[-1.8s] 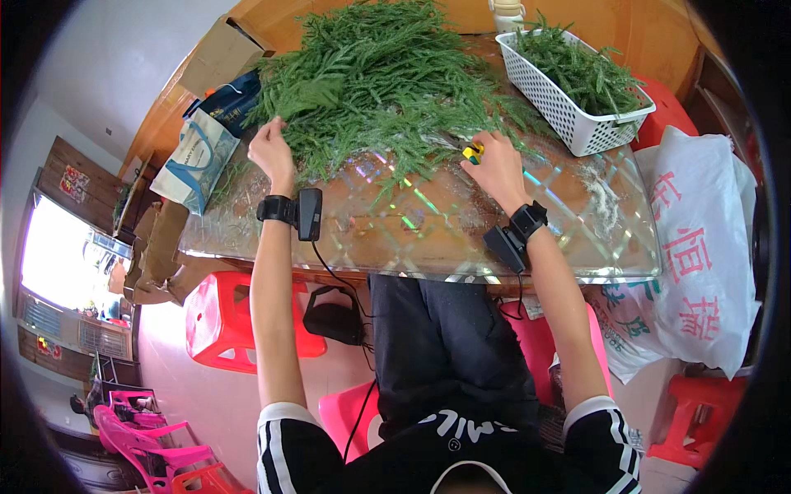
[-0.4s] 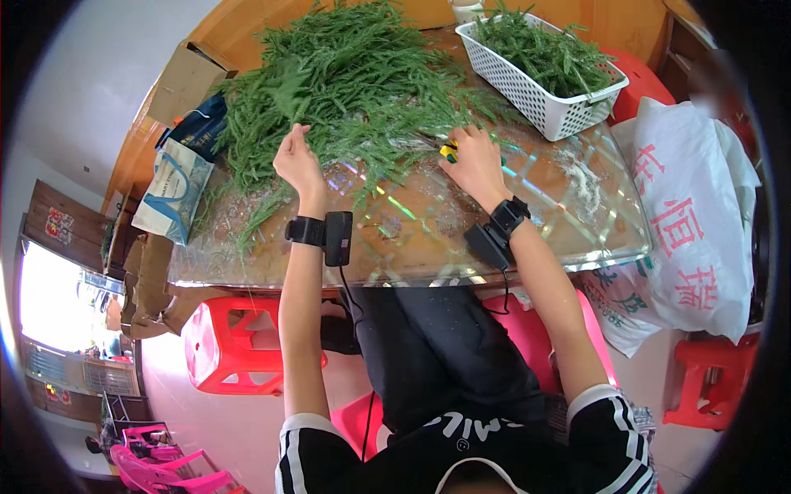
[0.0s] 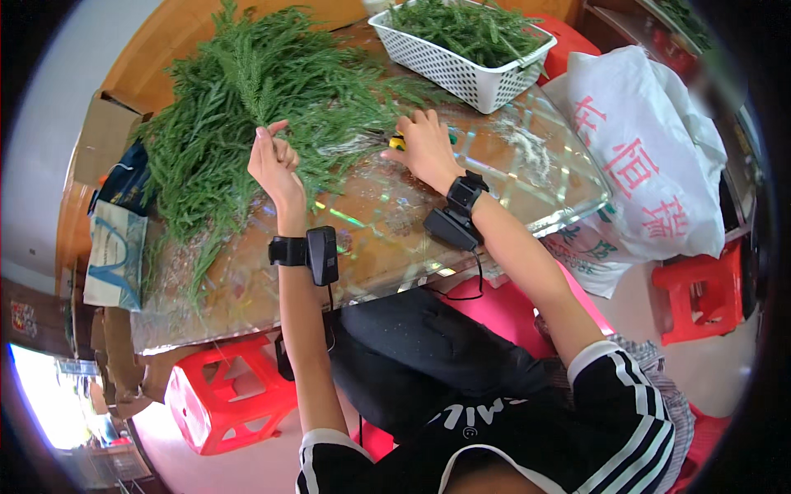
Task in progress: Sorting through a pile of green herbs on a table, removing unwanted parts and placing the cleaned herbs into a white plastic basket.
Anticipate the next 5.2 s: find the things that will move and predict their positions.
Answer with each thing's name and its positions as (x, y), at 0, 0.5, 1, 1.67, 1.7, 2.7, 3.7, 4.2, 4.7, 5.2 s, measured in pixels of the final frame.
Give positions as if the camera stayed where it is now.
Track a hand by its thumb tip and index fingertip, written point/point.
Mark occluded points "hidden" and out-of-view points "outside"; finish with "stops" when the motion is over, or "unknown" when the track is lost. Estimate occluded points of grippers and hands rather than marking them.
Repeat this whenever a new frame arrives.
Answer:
green herb sprig: (251, 77) (350, 102) (360, 100) (350, 110) (351, 110) (351, 117) (358, 158) (366, 192) (373, 192) (370, 166)
left hand: (264, 128)/(282, 123) (308, 137)/(308, 131) (307, 147)/(307, 143) (292, 143)/(285, 141) (289, 143)/(283, 141) (279, 144)/(290, 136) (264, 147)/(282, 145) (326, 141)/(331, 146) (364, 151)/(359, 151) (355, 146)/(350, 129)
right hand: (394, 150)/(404, 129) (399, 136)/(401, 127) (428, 85)/(422, 74) (409, 94)/(408, 89) (411, 94)/(410, 89) (427, 93)/(420, 93) (414, 109)/(399, 103) (392, 139)/(386, 137) (381, 149)/(376, 145) (391, 127)/(389, 124)

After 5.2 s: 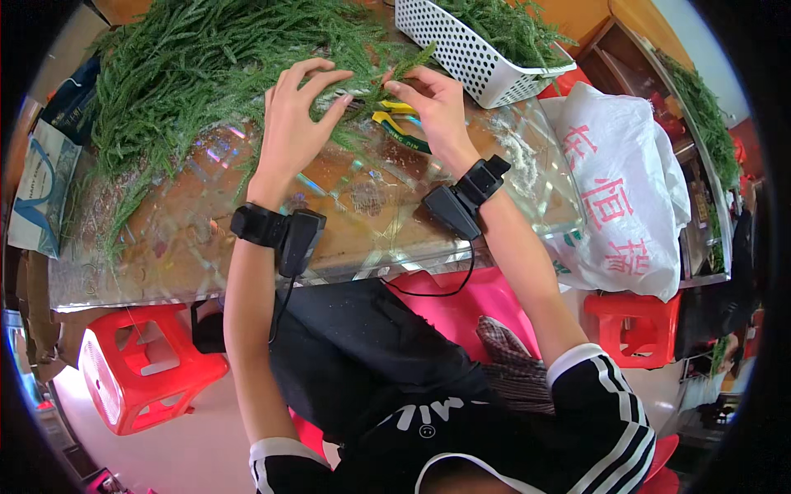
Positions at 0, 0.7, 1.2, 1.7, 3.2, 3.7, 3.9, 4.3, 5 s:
green herb sprig: (352, 123) (348, 125) (367, 142) (370, 146) (340, 87) (350, 73) (353, 72) (353, 77) (342, 86)
left hand: (343, 97)/(343, 76) (328, 107)/(339, 95) (349, 125)/(361, 119) (352, 128)/(363, 121) (340, 99)/(335, 95) (340, 93)/(333, 90) (339, 95)/(333, 95) (339, 100)/(333, 99) (331, 101)/(324, 97)
right hand: (390, 87)/(388, 84) (378, 100)/(371, 98) (383, 95)/(377, 74) (376, 100)/(388, 83) (357, 101)/(350, 75) (363, 95)/(364, 59) (364, 95)/(367, 59) (366, 104)/(365, 68) (359, 101)/(352, 85)

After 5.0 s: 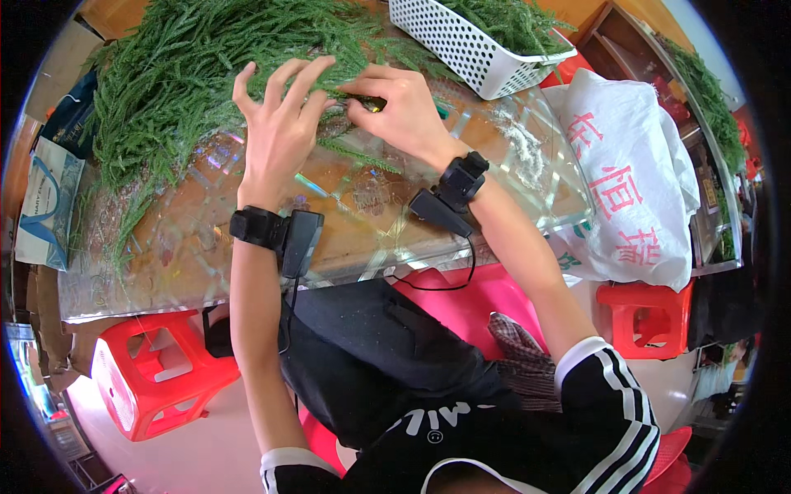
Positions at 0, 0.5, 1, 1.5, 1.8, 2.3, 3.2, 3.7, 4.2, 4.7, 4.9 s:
green herb sprig: (336, 86) (348, 125) (349, 118) (349, 114) (345, 114) (350, 112) (328, 113) (340, 100) (348, 87) stops
left hand: (326, 102)/(319, 99) (337, 106)/(327, 102) (335, 111)/(335, 95) (323, 118)/(351, 95) (319, 119)/(343, 96) (325, 120)/(345, 96) (329, 89)/(322, 107) (339, 92)/(327, 110) (348, 102)/(332, 116) (337, 93)/(322, 112) (335, 94)/(323, 113)
right hand: (355, 100)/(346, 85) (361, 103)/(350, 103) (358, 96)/(350, 102) (360, 89)/(362, 85) (357, 103)/(357, 97) (359, 106)/(364, 112) (343, 113)/(344, 99) (350, 96)/(348, 91) (358, 101)/(349, 94) (356, 87)/(353, 74) (351, 93)/(355, 70)

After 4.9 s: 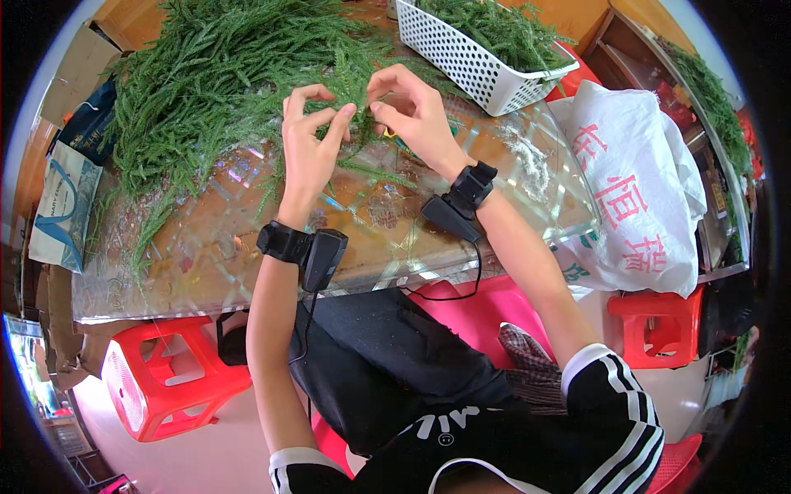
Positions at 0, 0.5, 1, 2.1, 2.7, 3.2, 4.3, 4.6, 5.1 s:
green herb sprig: (358, 109) (352, 108) (350, 125) (366, 147) (368, 142) (360, 137) (359, 89) (356, 90) (352, 95)
left hand: (352, 113)/(340, 130) (353, 116)/(346, 125) (341, 125)/(334, 119) (344, 142)/(357, 122) (341, 148)/(365, 122) (343, 134)/(345, 126) (355, 107)/(339, 96) (338, 121)/(336, 109) (347, 126)/(342, 115)
right hand: (367, 112)/(369, 90) (364, 118)/(362, 98) (363, 122)/(361, 105) (371, 136)/(365, 140) (379, 138)/(368, 127) (371, 139)/(362, 122) (375, 112)/(374, 101) (375, 120)/(375, 99) (377, 115)/(374, 89)

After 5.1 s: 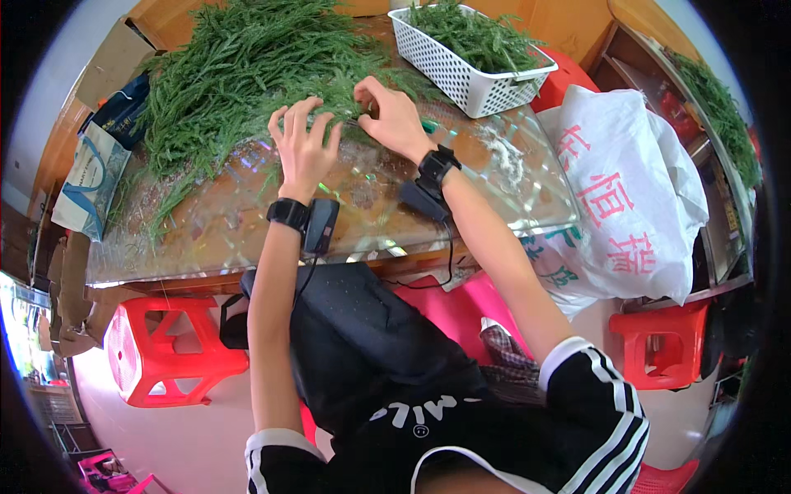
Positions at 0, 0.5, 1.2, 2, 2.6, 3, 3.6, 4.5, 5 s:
green herb sprig: (340, 99) (357, 96) (350, 106) (352, 123) (354, 130) (360, 127) (356, 130) (341, 117) (337, 119)
left hand: (335, 124)/(330, 115) (353, 112)/(349, 98) (346, 112)/(338, 109) (344, 117)/(335, 113) (339, 119)/(342, 106) (338, 124)/(357, 106) (337, 130)/(345, 112) (341, 111)/(333, 119) (332, 108)/(342, 113)
right hand: (361, 117)/(359, 94) (374, 108)/(371, 91) (364, 111)/(361, 96) (360, 120)/(360, 110) (357, 115)/(352, 119) (361, 113)/(355, 115) (362, 125)/(360, 120) (352, 127)/(351, 115) (352, 121)/(345, 116)

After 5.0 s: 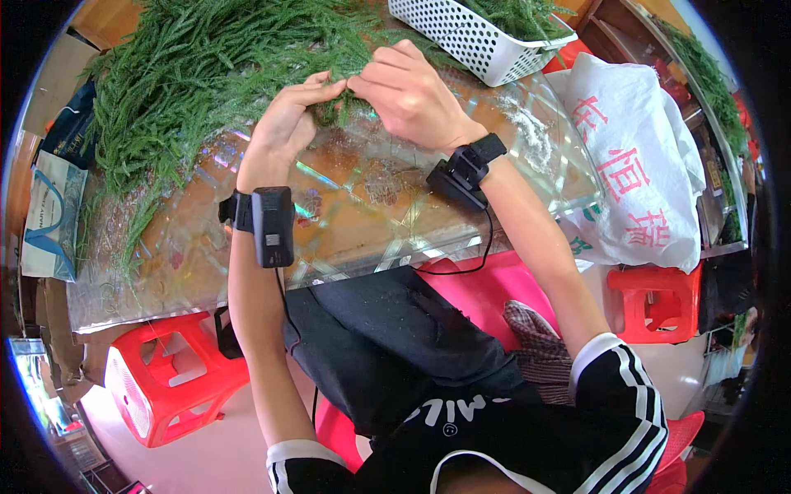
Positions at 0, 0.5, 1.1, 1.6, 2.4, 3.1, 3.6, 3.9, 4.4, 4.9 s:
green herb sprig: (342, 93) (350, 90) (345, 91) (353, 78) (355, 71) (350, 68) (355, 72) (357, 76) (375, 106) (359, 97)
left hand: (334, 79)/(345, 85) (341, 75)/(346, 78) (337, 75)/(340, 86) (348, 82)/(334, 81) (353, 83)/(340, 87) (347, 80)/(337, 84) (355, 89)/(345, 93) (355, 95)/(343, 92) (361, 95)/(352, 87) (343, 87)/(336, 77)
right hand: (363, 95)/(356, 88) (362, 91)/(363, 75) (358, 93)/(357, 82) (367, 83)/(370, 70) (365, 87)/(364, 63) (367, 86)/(361, 68) (373, 95)/(368, 83) (372, 97)/(370, 88) (375, 96)/(361, 95) (365, 86)/(354, 89)

